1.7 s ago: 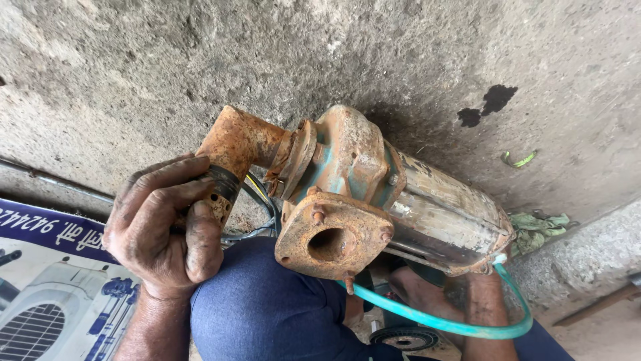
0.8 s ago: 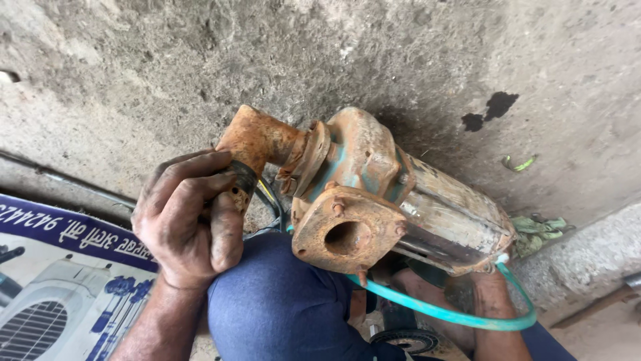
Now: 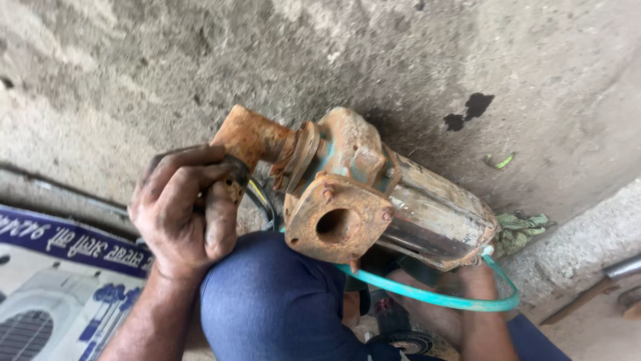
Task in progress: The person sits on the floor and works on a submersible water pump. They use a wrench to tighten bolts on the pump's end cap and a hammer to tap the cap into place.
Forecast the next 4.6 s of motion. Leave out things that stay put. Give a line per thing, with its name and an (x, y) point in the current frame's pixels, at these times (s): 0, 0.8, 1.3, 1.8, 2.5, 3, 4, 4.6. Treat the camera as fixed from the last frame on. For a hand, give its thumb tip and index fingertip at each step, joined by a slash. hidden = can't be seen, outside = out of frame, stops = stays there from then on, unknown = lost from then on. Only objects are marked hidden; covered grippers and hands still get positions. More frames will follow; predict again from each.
rusty submersible water pump: (366, 196) (376, 209) (379, 227) (396, 286) stops
round rusty end cap: hidden outside outside outside outside (620, 301) (502, 278) (476, 262)
left hand: (217, 180)/(220, 172) (212, 190)/(216, 190) (197, 204)/(187, 182) (321, 315)/(306, 309) (355, 316)/(341, 306) (378, 343)/(365, 328) outside outside
right hand: (470, 212)/(459, 203) (476, 212)/(458, 205) (481, 217)/(469, 206) (420, 288)/(453, 258) (415, 307)/(427, 281) (633, 299)/outside (488, 261)/(509, 260) (436, 256)/(495, 233)

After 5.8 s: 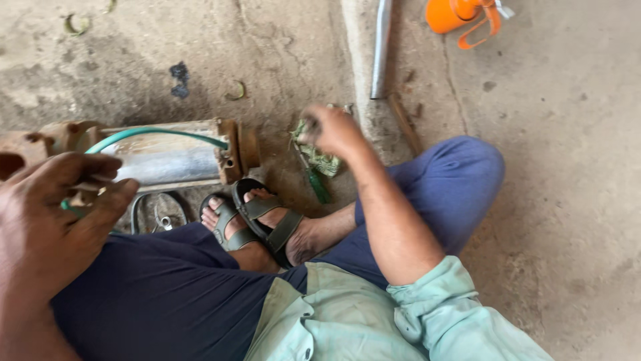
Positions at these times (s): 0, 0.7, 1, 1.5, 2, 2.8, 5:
round rusty end cap: (248, 146) (248, 146) (248, 146) (248, 146) (248, 146) (248, 146) (253, 132)
brown stick-like rod: (406, 124) (406, 124) (406, 124) (406, 124) (448, 113) (437, 106) (437, 106)
left hand: (132, 182)/(110, 163) (127, 183)/(103, 170) (125, 183)/(102, 170) (121, 185)/(100, 172) (118, 183)/(103, 170) (91, 195)/(72, 185) unknown
right hand: (305, 138)/(306, 113) (406, 83)/(410, 73) (405, 81)/(409, 73) (391, 112)/(409, 96) (428, 86)/(448, 75) (307, 131)/(311, 124) (258, 121)/(261, 118)

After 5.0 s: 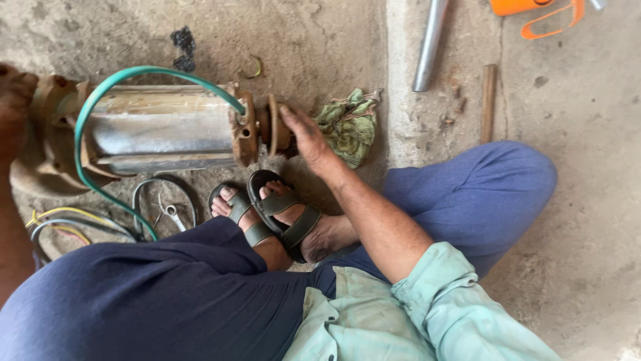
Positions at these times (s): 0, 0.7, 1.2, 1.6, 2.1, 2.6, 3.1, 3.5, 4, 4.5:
rusty submersible water pump: hidden (89, 133) (87, 129) (94, 151) (108, 152) (104, 156) (93, 152) stops
round rusty end cap: (279, 125) (277, 130) (272, 127) (274, 137) (274, 138) (272, 140) (269, 135) (268, 134) stops
right hand: (285, 112)/(282, 102) (276, 124)/(275, 105) (268, 135)/(270, 103) (265, 149)/(268, 111) (267, 129)/(260, 121) (268, 138)/(263, 123) (273, 141)/(267, 123) (272, 139)/(268, 120) (272, 130)/(264, 122) (273, 136)/(267, 125)

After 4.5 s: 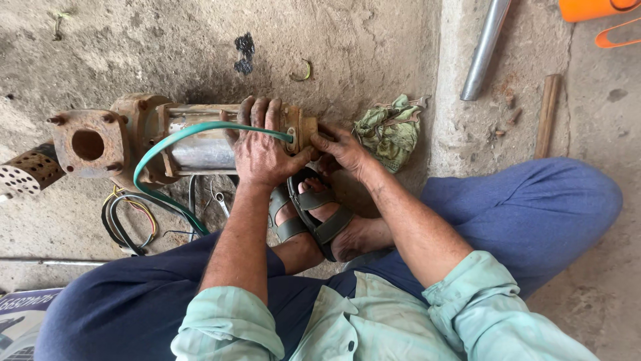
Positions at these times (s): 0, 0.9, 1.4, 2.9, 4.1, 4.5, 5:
rusty submersible water pump: (160, 140) (168, 151) (162, 146) stops
small rusty bolt: (511, 101) (519, 94) (429, 95) hidden hidden hidden hidden
right hand: (315, 138)/(311, 126) (515, 92)/(525, 80) (410, 96)/(416, 80) (317, 119)/(314, 113) (309, 112)/(307, 111) (312, 112)/(308, 111) (311, 131)/(308, 113)

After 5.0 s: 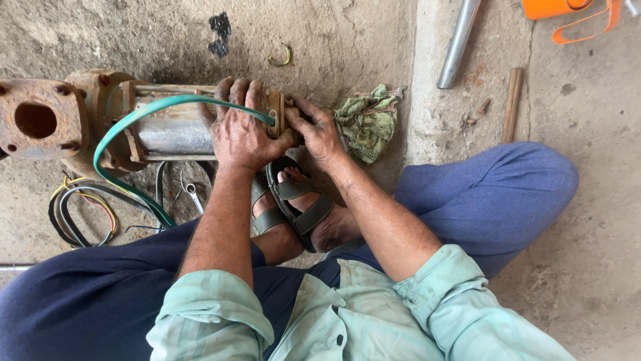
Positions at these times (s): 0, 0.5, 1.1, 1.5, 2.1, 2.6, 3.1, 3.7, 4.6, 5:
left hand: (291, 142)/(255, 82) (304, 140)/(255, 83) (304, 142)/(256, 83) (301, 140)/(256, 83) (304, 140)/(255, 83) (300, 139)/(258, 83) (289, 135)/(257, 83) stops
right hand: (290, 115)/(287, 97) (298, 112)/(296, 103) (298, 114)/(294, 106) (298, 118)/(294, 109) (296, 117)/(294, 109) (293, 115)/(290, 108) (292, 110)/(291, 103) (286, 104)/(286, 101) (289, 105)/(286, 99) (288, 99)/(288, 97)

